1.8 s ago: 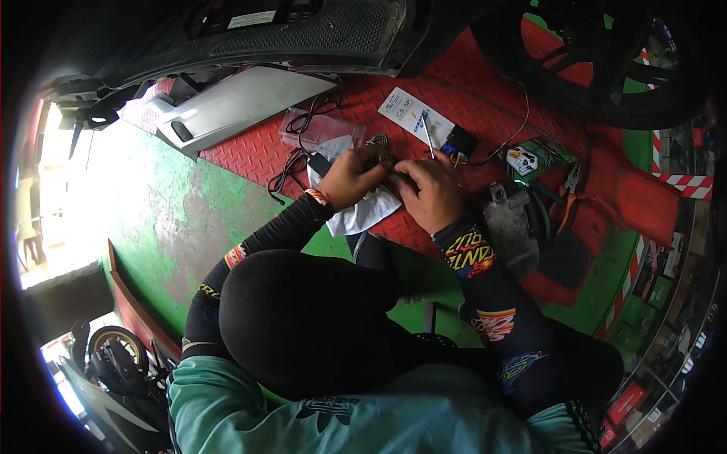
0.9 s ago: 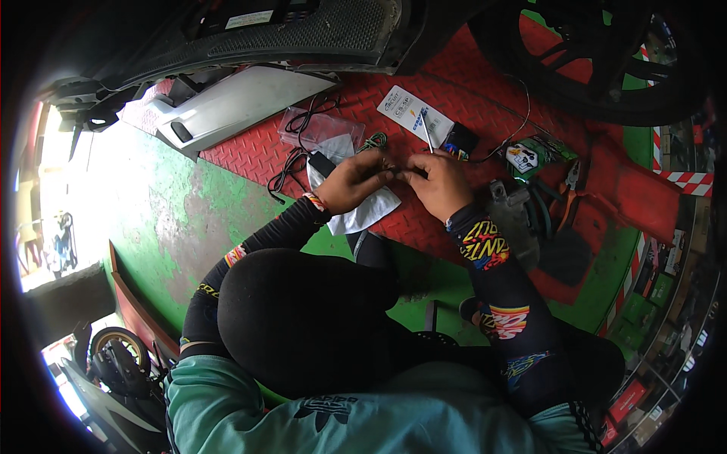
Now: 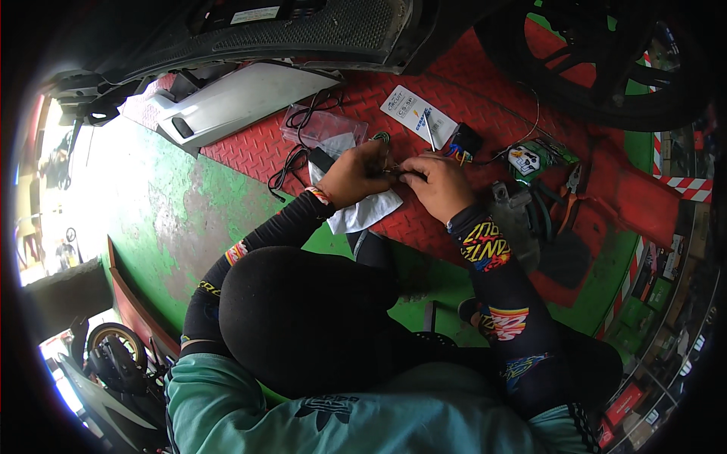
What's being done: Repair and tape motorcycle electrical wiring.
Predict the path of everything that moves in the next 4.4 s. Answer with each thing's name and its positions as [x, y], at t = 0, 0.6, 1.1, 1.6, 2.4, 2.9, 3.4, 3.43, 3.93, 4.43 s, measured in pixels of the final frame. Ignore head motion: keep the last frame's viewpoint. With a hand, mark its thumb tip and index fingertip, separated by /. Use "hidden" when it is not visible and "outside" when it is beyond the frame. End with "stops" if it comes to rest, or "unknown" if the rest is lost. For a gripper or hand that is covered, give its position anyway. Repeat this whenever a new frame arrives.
left hand: [392, 182]/[390, 168] [391, 183]/[389, 167] [384, 181]/[381, 167] [387, 180]/[388, 169] [388, 176]/[392, 167] [385, 170]/[390, 166] [380, 162]/[382, 157] [380, 162]/[382, 157] [384, 167]/[386, 155] [388, 181]/[392, 155]

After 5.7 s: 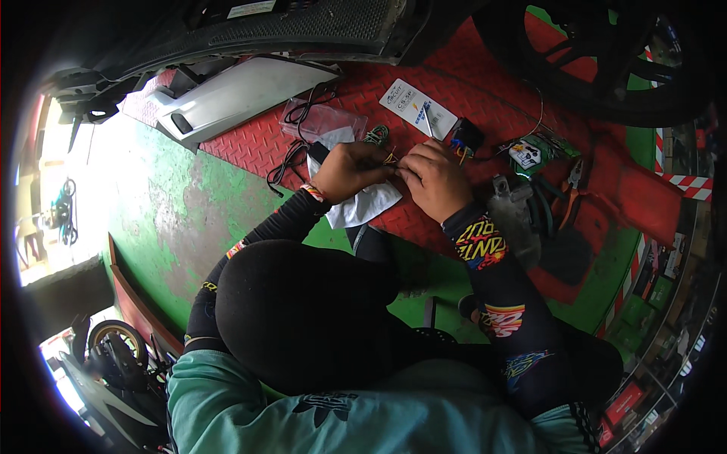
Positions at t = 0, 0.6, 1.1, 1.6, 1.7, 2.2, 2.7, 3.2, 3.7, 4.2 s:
right hand: [403, 170]/[406, 166] [403, 171]/[410, 165] [401, 168]/[406, 164] [401, 168]/[407, 164] [400, 168]/[406, 164] [400, 170]/[406, 166] [401, 172]/[405, 164] [441, 157]/[438, 124] [481, 165]/[490, 165] [458, 170]/[474, 165]

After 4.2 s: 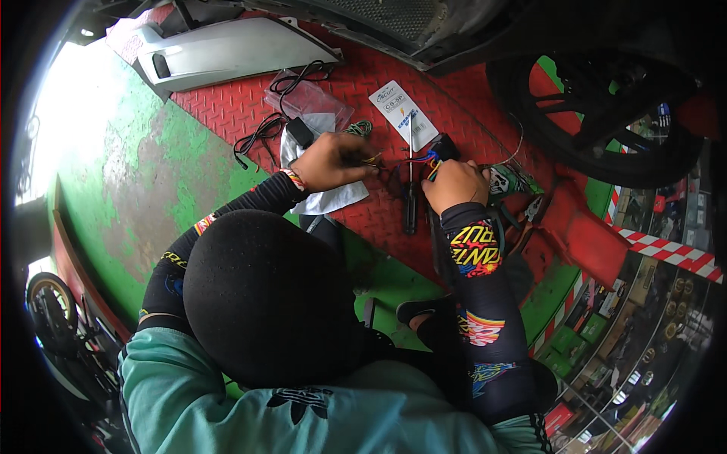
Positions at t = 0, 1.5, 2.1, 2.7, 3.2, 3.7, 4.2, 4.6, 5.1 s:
black module with cable and thin wire leads: [299, 132] [315, 130] [326, 134] [321, 132] [327, 137] [339, 140] [344, 142] stops
left hand: [371, 174]/[373, 160] [396, 158]/[398, 153] [411, 158]/[413, 147] [404, 143]/[404, 139] [412, 157]/[407, 152] [424, 168]/[420, 163] [435, 168]/[432, 161] [430, 172]/[430, 165] [431, 168]/[428, 158]
right hand: [427, 181]/[443, 179] [419, 166]/[425, 162] [429, 168]/[436, 152] [419, 184]/[419, 180] [432, 170]/[437, 169] [438, 169]/[441, 170] [439, 169]/[445, 169] stops

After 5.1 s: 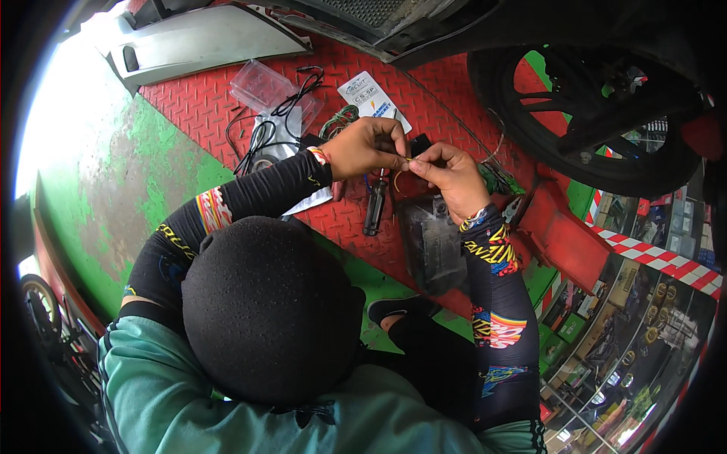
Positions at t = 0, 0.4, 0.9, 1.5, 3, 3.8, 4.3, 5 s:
left hand: [403, 167]/[400, 157] [409, 164]/[411, 157] [409, 163]/[406, 158] [407, 161]/[407, 158] [410, 154]/[411, 150] [411, 158]/[413, 157] [407, 156]/[410, 152] [414, 152]/[417, 150]
right hand: [413, 165]/[417, 164] [417, 162]/[420, 165] [417, 157]/[417, 160] [421, 161]/[421, 160] [423, 152]/[425, 150] [443, 163]/[429, 150] [422, 155]/[423, 153] [440, 138]/[440, 143]

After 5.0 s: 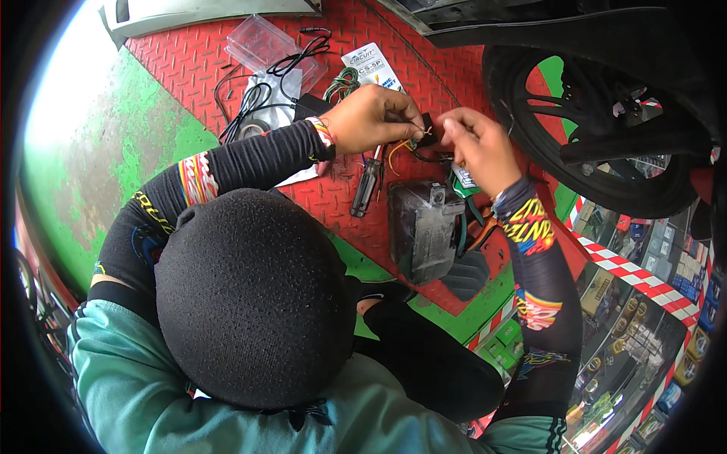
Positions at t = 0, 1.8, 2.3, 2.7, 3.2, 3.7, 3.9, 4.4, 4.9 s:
left hand: [414, 134]/[416, 132] [410, 145]/[412, 140] [410, 150]/[412, 142] [411, 148]/[411, 139] [409, 145]/[411, 140] [408, 146]/[408, 140] [405, 149]/[407, 140] [402, 139]/[403, 137] [396, 138]/[397, 134]
right hand: [444, 123]/[442, 128] [425, 143]/[425, 153] [439, 158]/[427, 141] [424, 150]/[428, 141] [436, 144]/[435, 142] [425, 144]/[430, 140] [421, 142]/[420, 156] [413, 138]/[417, 132] [408, 144]/[416, 133]

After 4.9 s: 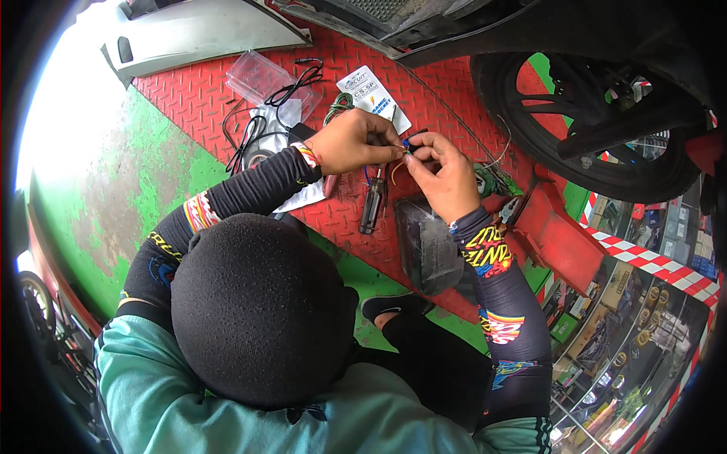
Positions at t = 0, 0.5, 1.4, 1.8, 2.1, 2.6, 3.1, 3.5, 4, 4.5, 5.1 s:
black relay with coloured wires: [413, 142] [415, 141] [416, 146] [420, 148] [418, 145] [418, 148] [416, 144] [426, 153] stops
black module with cable and thin wire leads: [301, 134] [297, 131] hidden hidden hidden hidden hidden [304, 149] stops
coiled green wire bundle: [338, 107] [342, 104] [348, 103] [352, 106] [349, 104] [346, 110] [344, 106] [350, 126] stops
left hand: [396, 155]/[397, 152] [394, 157]/[391, 151] [370, 155]/[371, 151] [372, 150]/[367, 151] [358, 152]/[362, 149] [362, 171]/[369, 167] [358, 169]/[363, 162] [311, 47]/[315, 39] [279, 375]/[282, 232] [208, 364]/[195, 218] unknown
right hand: [408, 160]/[415, 148] [405, 161]/[406, 156] [501, 223]/[502, 221] [490, 206]/[490, 204] [403, 197]/[411, 184] [410, 200]/[418, 190] [502, 207]/[506, 200] [508, 214]/[510, 207] [480, 248]/[483, 245] [548, 242]/[542, 246] [399, 238]/[408, 232]

